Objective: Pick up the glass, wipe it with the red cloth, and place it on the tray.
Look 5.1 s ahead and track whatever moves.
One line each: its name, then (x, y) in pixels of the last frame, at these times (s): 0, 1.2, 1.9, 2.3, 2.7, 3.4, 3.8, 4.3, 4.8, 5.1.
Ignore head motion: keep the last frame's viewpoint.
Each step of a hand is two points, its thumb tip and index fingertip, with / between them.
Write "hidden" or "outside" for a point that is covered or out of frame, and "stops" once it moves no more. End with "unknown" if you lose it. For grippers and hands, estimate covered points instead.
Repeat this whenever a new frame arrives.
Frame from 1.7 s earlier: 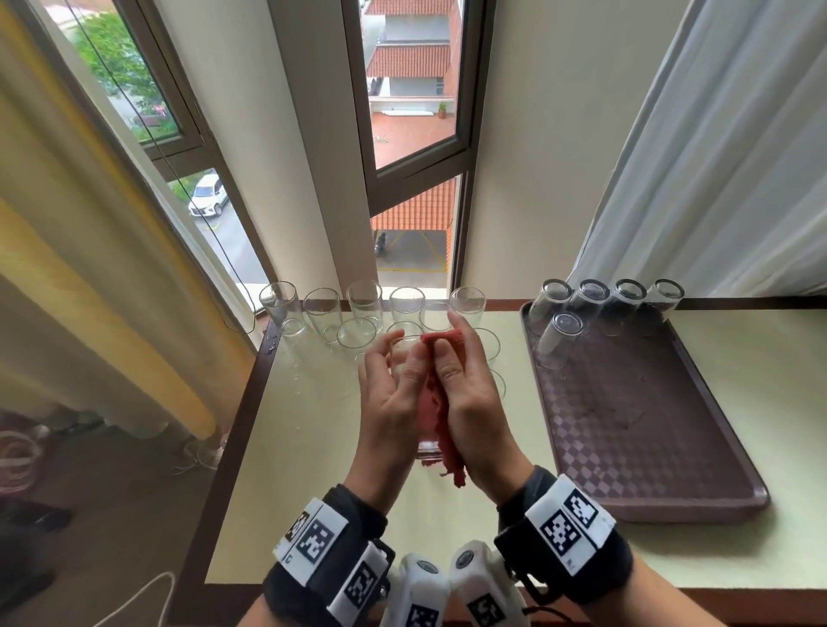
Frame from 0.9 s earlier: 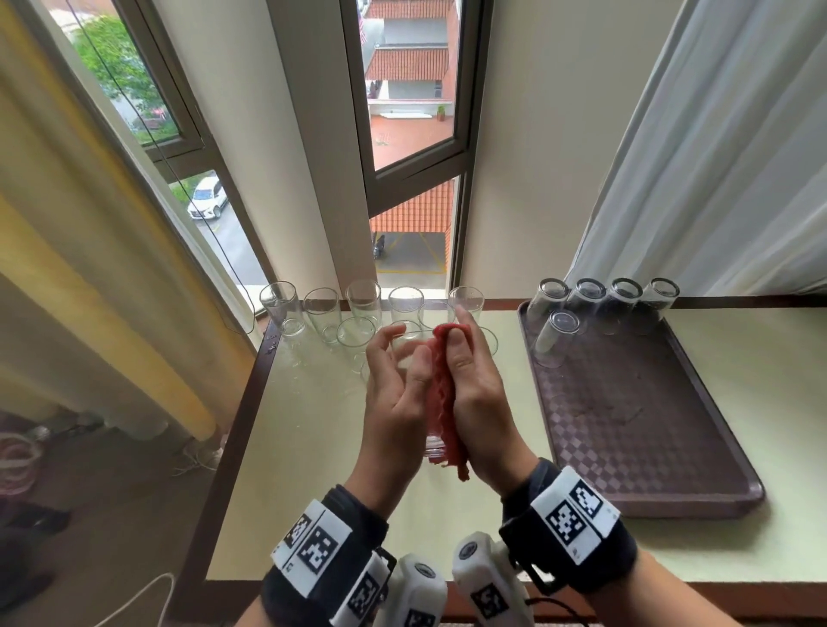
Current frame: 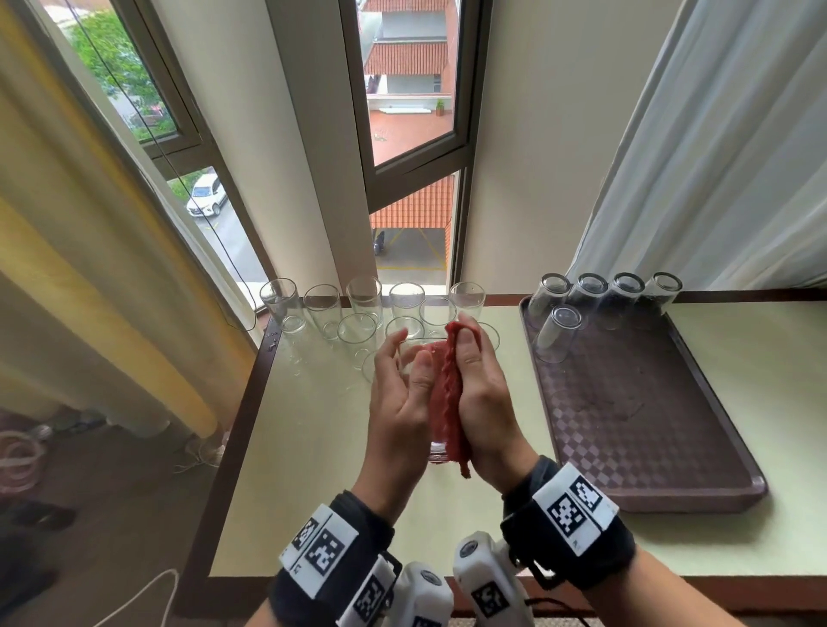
clear drinking glass: (433, 401) (431, 403) (428, 403) (428, 394) (435, 399) (440, 400) (444, 408) (440, 401) (448, 394) (436, 400)
red cloth: (448, 398) (444, 406) (443, 423) (439, 420) (452, 420) (470, 425) (473, 428) (477, 420) (467, 449) (493, 443)
left hand: (432, 352)/(412, 324) (425, 349)/(404, 321) (439, 357)/(411, 330) (434, 342)/(403, 320) (471, 381)/(412, 333) (437, 384)/(431, 359) (450, 383)/(434, 379) (460, 400)/(430, 359) (490, 427)/(447, 357) (468, 431)/(436, 357)
right hand: (456, 333)/(447, 319) (452, 338)/(451, 320) (449, 348)/(451, 322) (440, 350)/(446, 321) (468, 355)/(432, 359) (475, 359)/(462, 365) (480, 364)/(465, 374) (487, 366)/(472, 363) (474, 373)/(454, 383) (499, 393)/(488, 386)

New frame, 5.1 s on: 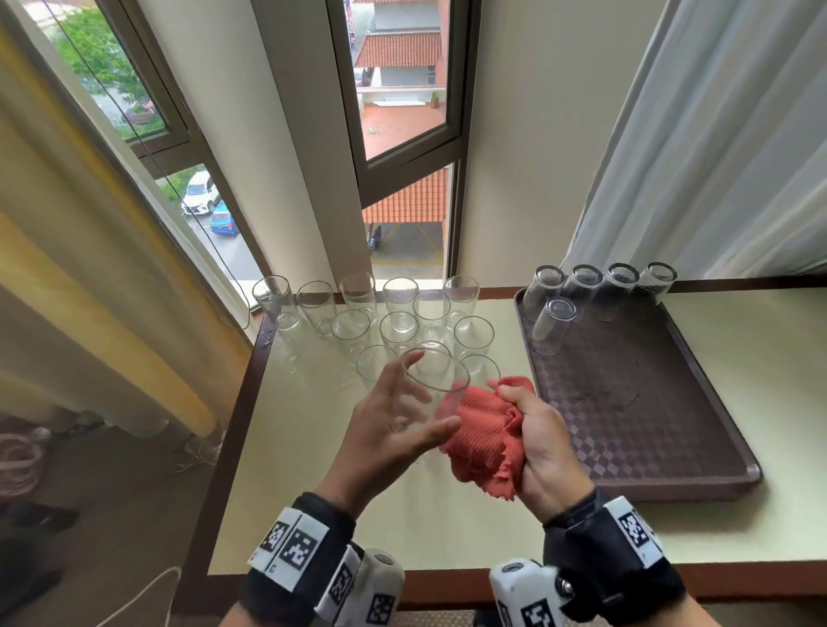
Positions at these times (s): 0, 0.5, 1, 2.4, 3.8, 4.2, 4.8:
clear drinking glass: (428, 396) (440, 427) (435, 428) (230, 487) hidden hidden hidden
red cloth: (487, 437) (468, 420) (471, 428) (380, 503) (380, 481) stops
left hand: (460, 425)/(427, 352) (467, 473)/(452, 404) (464, 469)/(443, 401) (251, 521)/(235, 468) unknown
right hand: (492, 386)/(481, 380) (448, 399)/(431, 376) (447, 404)/(439, 373) (332, 545)/(350, 474) unknown

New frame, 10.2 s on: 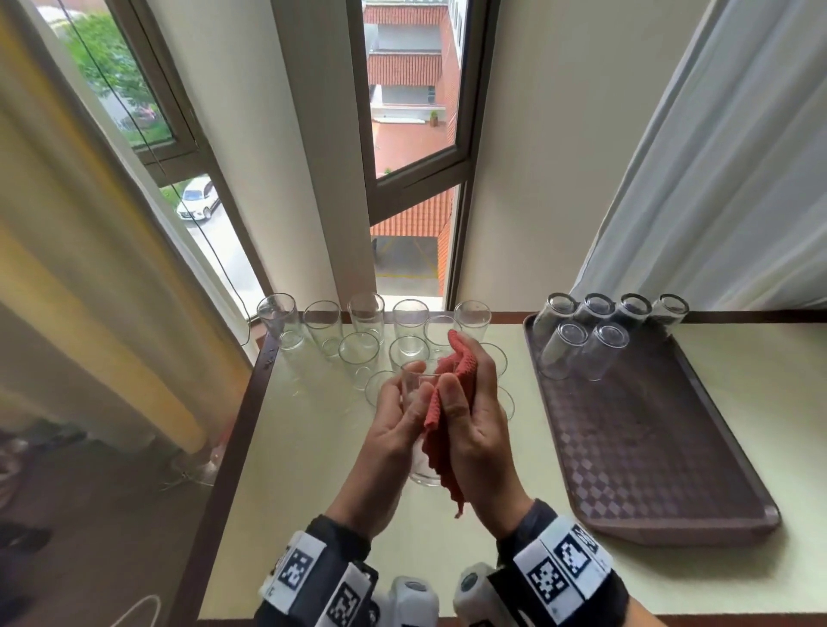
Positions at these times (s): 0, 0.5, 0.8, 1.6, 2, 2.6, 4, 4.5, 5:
red cloth: (446, 414) (449, 422) (420, 439) (447, 419) (445, 424) (442, 424) (445, 417) (457, 407) (445, 425)
clear drinking glass: (425, 429) (426, 430) (402, 422) (423, 425) (420, 413) (421, 415) (419, 416) (425, 425) (420, 425)
left hand: (435, 394)/(433, 364) (442, 389)/(420, 348) (379, 367)/(389, 339) (432, 372)/(414, 346) (401, 366)/(387, 330) (411, 366)/(387, 328) (422, 373)/(396, 319) (451, 382)/(417, 332) (421, 368)/(406, 336)
right hand: (446, 379)/(453, 334) (451, 357)/(431, 360) (401, 419)/(440, 341) (456, 367)/(442, 329) (451, 379)/(451, 333) (449, 365)/(440, 328) (450, 350)/(434, 317) (467, 336)/(434, 316) (450, 357)/(432, 319)

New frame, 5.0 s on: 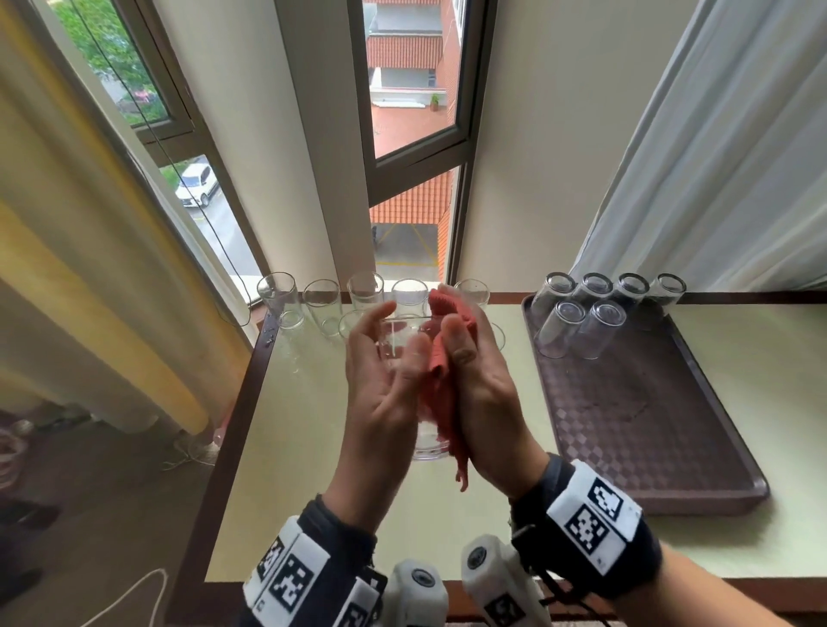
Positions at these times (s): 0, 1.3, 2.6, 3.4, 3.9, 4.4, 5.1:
red cloth: (442, 388) (433, 377) (434, 402) (417, 408) (409, 398) (402, 385) (416, 388)
clear drinking glass: (417, 387) (406, 389) (402, 393) (382, 378) (379, 384) (378, 369) (395, 375)
left hand: (419, 331)/(404, 303) (407, 338)/(388, 306) (386, 327)/(389, 312) (349, 330)/(366, 314) (358, 331)/(379, 321) (362, 314)/(365, 306) (383, 329)/(400, 316)
right hand: (447, 320)/(430, 286) (442, 310)/(409, 294) (404, 388)/(442, 303) (399, 390)/(412, 307) (396, 365)/(406, 287) (390, 336)/(404, 268) (414, 326)/(418, 283)

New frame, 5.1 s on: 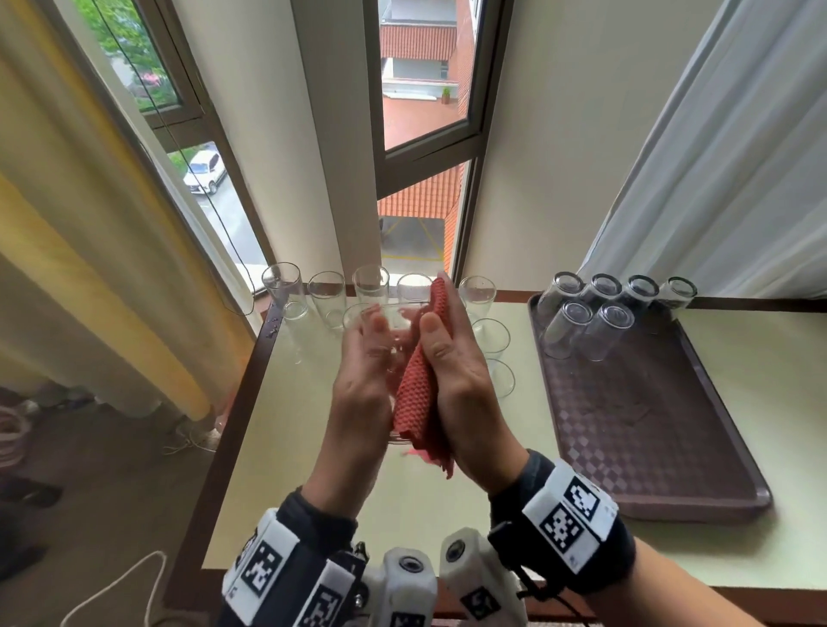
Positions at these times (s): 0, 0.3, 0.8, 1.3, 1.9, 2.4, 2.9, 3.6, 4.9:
red cloth: (419, 385) (444, 406) (470, 398) (443, 397) (437, 426) (459, 442) (465, 450) (481, 434) (494, 504)
clear drinking glass: (398, 371) (406, 374) (425, 394) (398, 394) (393, 379) (389, 408) (431, 436) (443, 414) (411, 445)
left hand: (388, 324)/(405, 311) (441, 327)/(386, 292) (445, 397)/(424, 343) (403, 367)/(397, 362) (452, 396)/(374, 320) (438, 418)/(384, 351) (472, 489)/(451, 413) (479, 463)/(458, 389) (442, 462)/(423, 401)
right hand: (419, 322)/(425, 278) (450, 337)/(414, 340) (471, 345)/(459, 331) (448, 338)/(441, 319) (444, 358)/(425, 361) (465, 417)/(445, 389) (443, 412)/(436, 384) (454, 406)/(460, 351) (440, 539)/(454, 467)

